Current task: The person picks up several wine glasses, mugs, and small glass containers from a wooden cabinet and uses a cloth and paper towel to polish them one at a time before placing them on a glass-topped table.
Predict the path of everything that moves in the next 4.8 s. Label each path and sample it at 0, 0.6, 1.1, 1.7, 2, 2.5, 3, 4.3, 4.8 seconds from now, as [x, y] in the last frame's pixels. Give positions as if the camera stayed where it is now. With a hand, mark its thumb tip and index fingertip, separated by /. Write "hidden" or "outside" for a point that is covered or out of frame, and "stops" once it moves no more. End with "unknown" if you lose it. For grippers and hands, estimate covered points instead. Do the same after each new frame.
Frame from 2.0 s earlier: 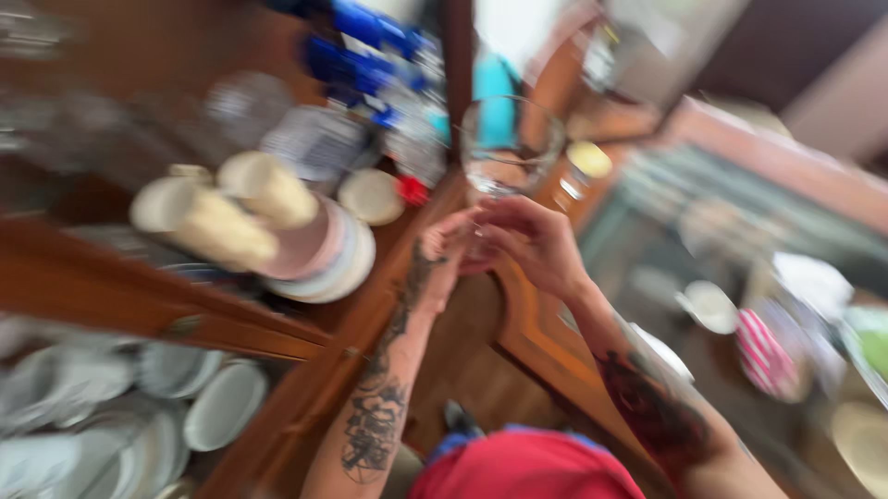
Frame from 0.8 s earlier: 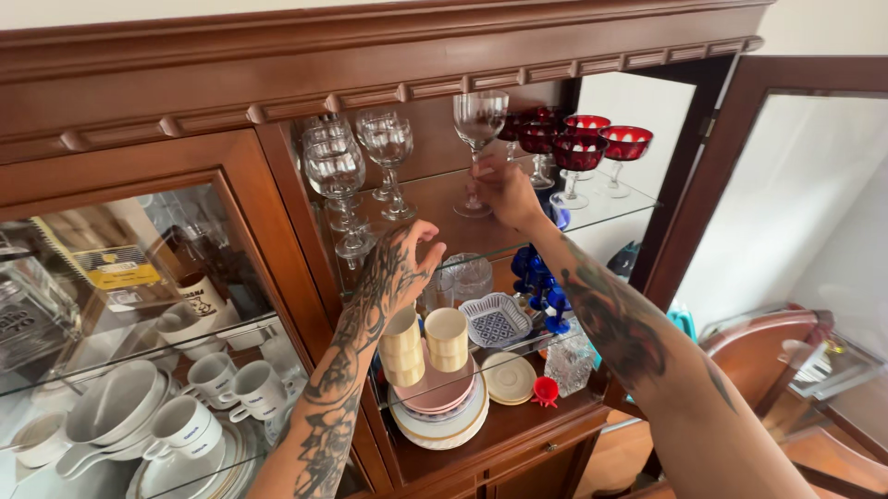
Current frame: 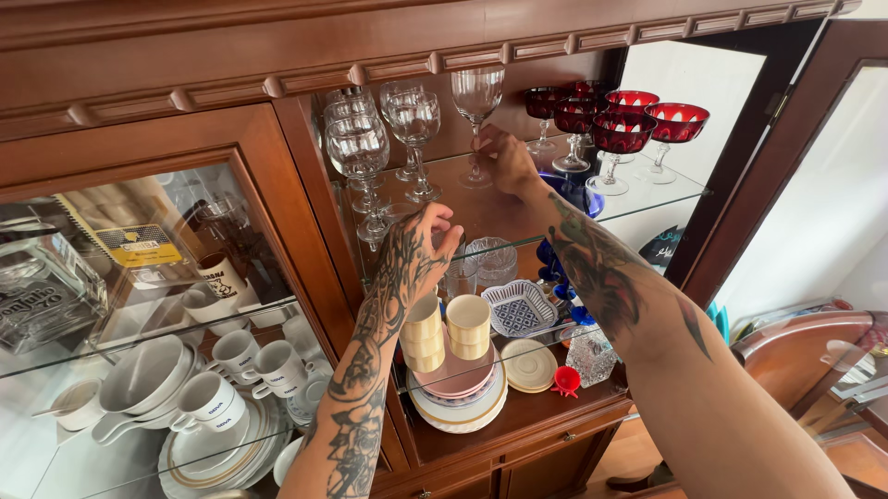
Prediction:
clear wine glass: [477, 114] [516, 103] [520, 107] [544, 128] hidden hidden hidden hidden hidden
left hand: [460, 228]/[446, 212] [460, 232]/[447, 216] [462, 234]/[449, 218] [506, 275]/[505, 260] [650, 418]/[653, 406] outside outside outside outside
right hand: [474, 159]/[474, 154] [510, 146]/[515, 137] [516, 151]/[520, 142] [573, 252]/[579, 229] [731, 498]/[733, 481] outside unknown

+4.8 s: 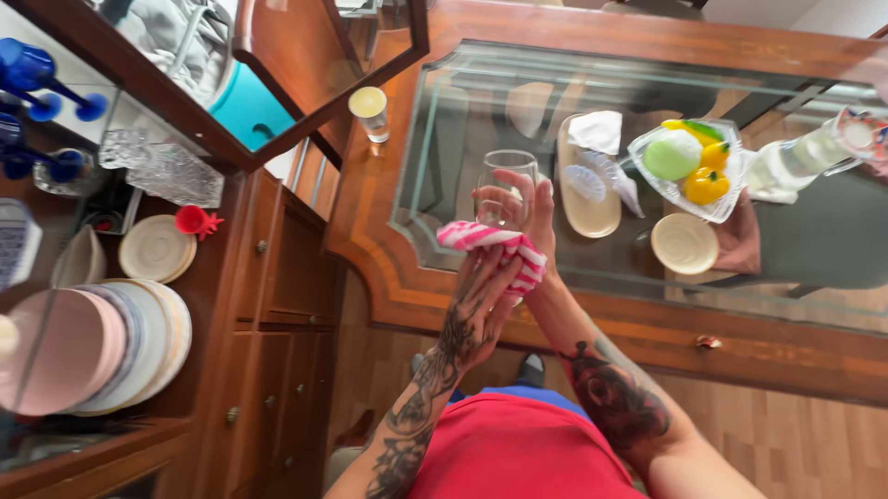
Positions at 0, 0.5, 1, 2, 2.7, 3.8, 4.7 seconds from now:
green-stemmed wine glass: [505, 205] [447, 215] [470, 201] [504, 170] [504, 177] stops
pink and white striped cloth: [494, 247] [428, 218] [447, 207] [489, 192] [485, 206] stops
left hand: [512, 283]/[507, 245] [447, 223]/[401, 169] [446, 214]/[434, 165] [503, 223]/[497, 178] [511, 234]/[486, 187] stops
right hand: [549, 182]/[500, 172] [471, 194]/[451, 178] [475, 200]/[456, 184] [555, 150]/[497, 151] [548, 162]/[499, 154] stops

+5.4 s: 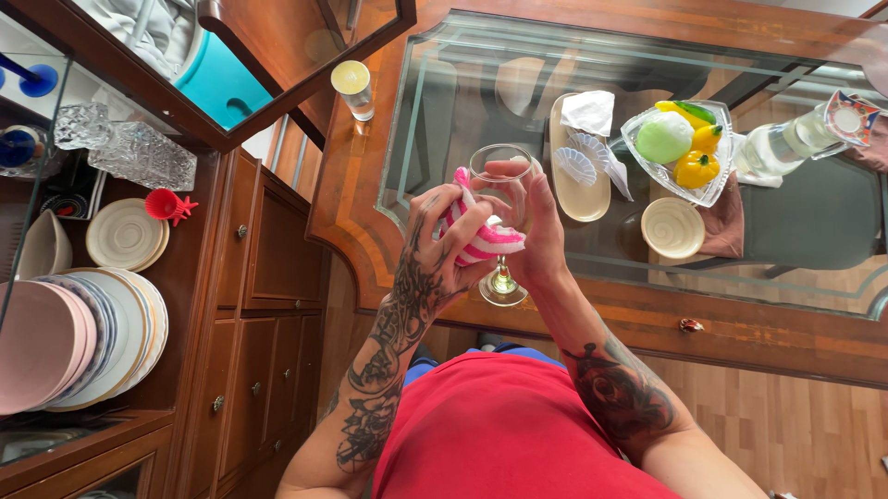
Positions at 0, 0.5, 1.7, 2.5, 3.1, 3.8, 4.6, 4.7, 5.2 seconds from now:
green-stemmed wine glass: [502, 202] [495, 224] [526, 178] [466, 141] [439, 170] [566, 177] [514, 209] [505, 196] [474, 230]
pink and white striped cloth: [483, 230] [469, 178] [508, 219] [469, 195] [472, 242] [467, 244] [459, 257] [426, 234] [467, 176]
left hand: [506, 254]/[484, 208] [494, 204]/[475, 142] [508, 225]/[501, 176] [485, 175]/[465, 143] [487, 195]/[489, 204] [457, 207]/[495, 207] [467, 226]/[476, 236] [425, 208]/[440, 213] [484, 196]/[480, 155]
right hand: [545, 175]/[495, 169] [535, 176]/[488, 167] [582, 150]/[521, 147] [519, 190]/[524, 138] [507, 222]/[507, 177] [565, 167]/[605, 129] [481, 229]/[488, 225] [485, 221]/[493, 219] [470, 250]/[475, 254]

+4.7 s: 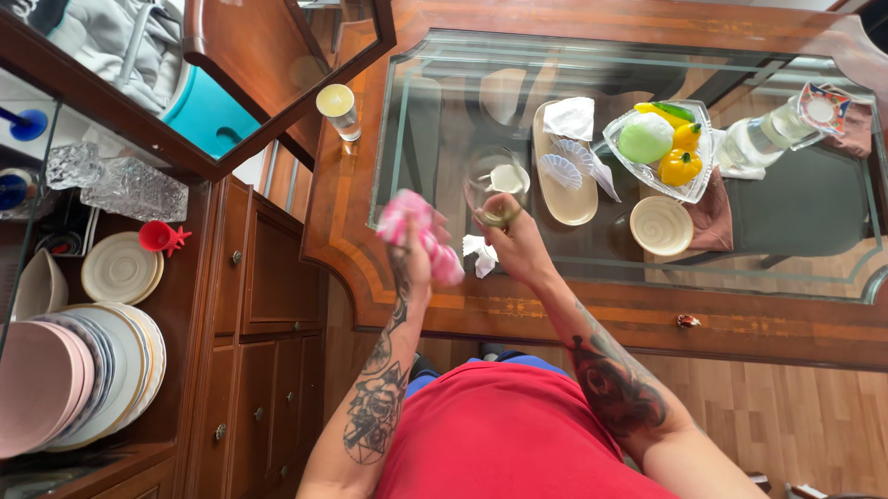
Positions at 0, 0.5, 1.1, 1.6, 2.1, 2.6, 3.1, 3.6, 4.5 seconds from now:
green-stemmed wine glass: [494, 194] [466, 228] [441, 230] [465, 191] [494, 178] [546, 234] [605, 249] [523, 228] [425, 281]
pink and white striped cloth: [420, 236] [455, 177] [432, 181] [460, 222] [491, 209] [537, 256] [560, 194] stops
white paper towel: [480, 254] [480, 254] [480, 254] [480, 254] [480, 254] [480, 254] [480, 254] [488, 165] [250, 206]
left hand: [418, 210]/[432, 214] [473, 193]/[467, 154] [456, 197]/[447, 196] [453, 190]/[440, 174] [515, 218]/[529, 197] [539, 274]/[544, 265] [508, 233]/[503, 226] [402, 220]/[399, 227] [418, 238]/[419, 217]
right hand: [476, 219]/[484, 216] [463, 247]/[468, 252] [465, 255]/[474, 235] [467, 252]/[469, 251] [497, 237]/[489, 258] [550, 281]/[543, 285] [589, 286]/[583, 282] [525, 256]/[514, 264] [416, 252]/[419, 269]

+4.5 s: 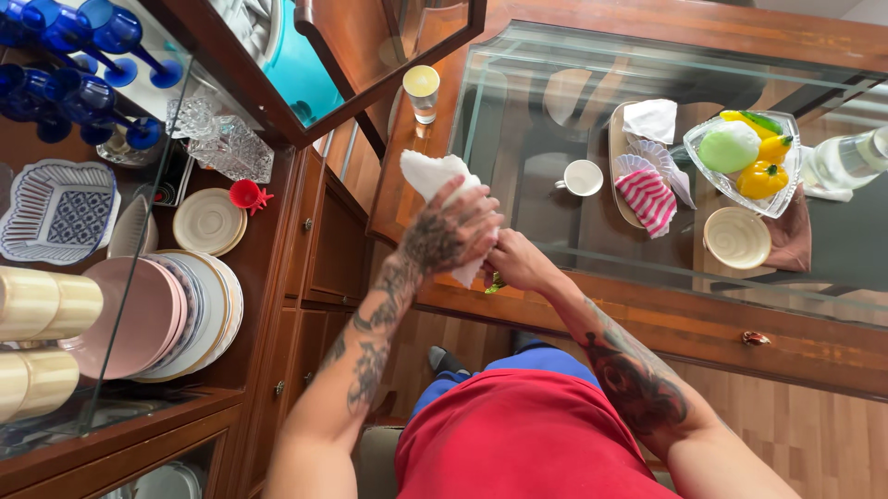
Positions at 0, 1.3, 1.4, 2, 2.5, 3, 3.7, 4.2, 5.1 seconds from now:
green-stemmed wine glass: [493, 277] [484, 186] [485, 183] [477, 153] [555, 168] [583, 163] [543, 177] [478, 189] [397, 233]
white paper towel: [441, 187] [480, 200] [486, 206] [488, 195] [541, 230] [475, 234] [494, 245] [457, 207] [416, 223]
left hand: [494, 234]/[498, 214] [448, 192]/[472, 174] [451, 168]/[483, 159] [495, 214]/[500, 201] [536, 249]/[538, 254] [456, 243]/[474, 228] [492, 228]/[491, 217] [435, 202]/[474, 190] [418, 225]/[406, 207]
right hand: [487, 248]/[487, 265] [490, 233]/[496, 240] [494, 236]/[497, 249] [540, 235]/[527, 209] [568, 164]/[548, 130] [614, 132]/[621, 100] [499, 204]/[496, 201] [466, 224]/[474, 242] [422, 264]/[426, 261]

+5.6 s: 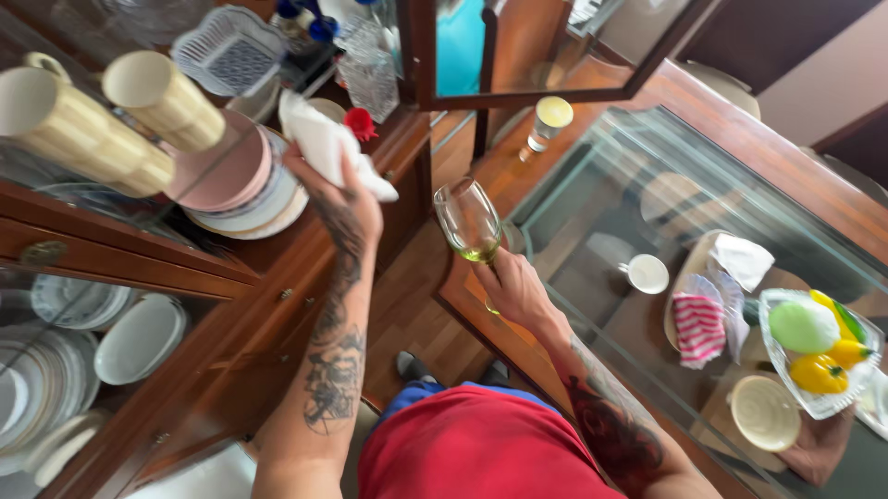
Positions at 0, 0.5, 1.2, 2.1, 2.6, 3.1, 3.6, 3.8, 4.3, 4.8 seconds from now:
green-stemmed wine glass: [472, 229] [413, 237] [391, 208] [412, 166] [406, 185] [417, 110] [482, 69] [424, 33] outside outside
white paper towel: [330, 146] [373, 211] [330, 201] [394, 108] [377, 168] [380, 144] [340, 170] [331, 168] [220, 201] outside
left hand: [335, 142]/[304, 129] [372, 254]/[385, 229] [364, 249]/[340, 230] [413, 135]/[424, 124] [373, 150]/[401, 150] [398, 188]/[408, 182] [334, 188]/[322, 145] [345, 188]/[348, 164] [186, 187]/[178, 157] outside
right hand: [476, 260]/[488, 268] [423, 259]/[441, 258] [410, 223]/[417, 202] [422, 189]/[433, 183] [432, 192]/[437, 173] [418, 168]/[414, 179] [402, 121]/[390, 108] [349, 100]/[351, 83] outside outside

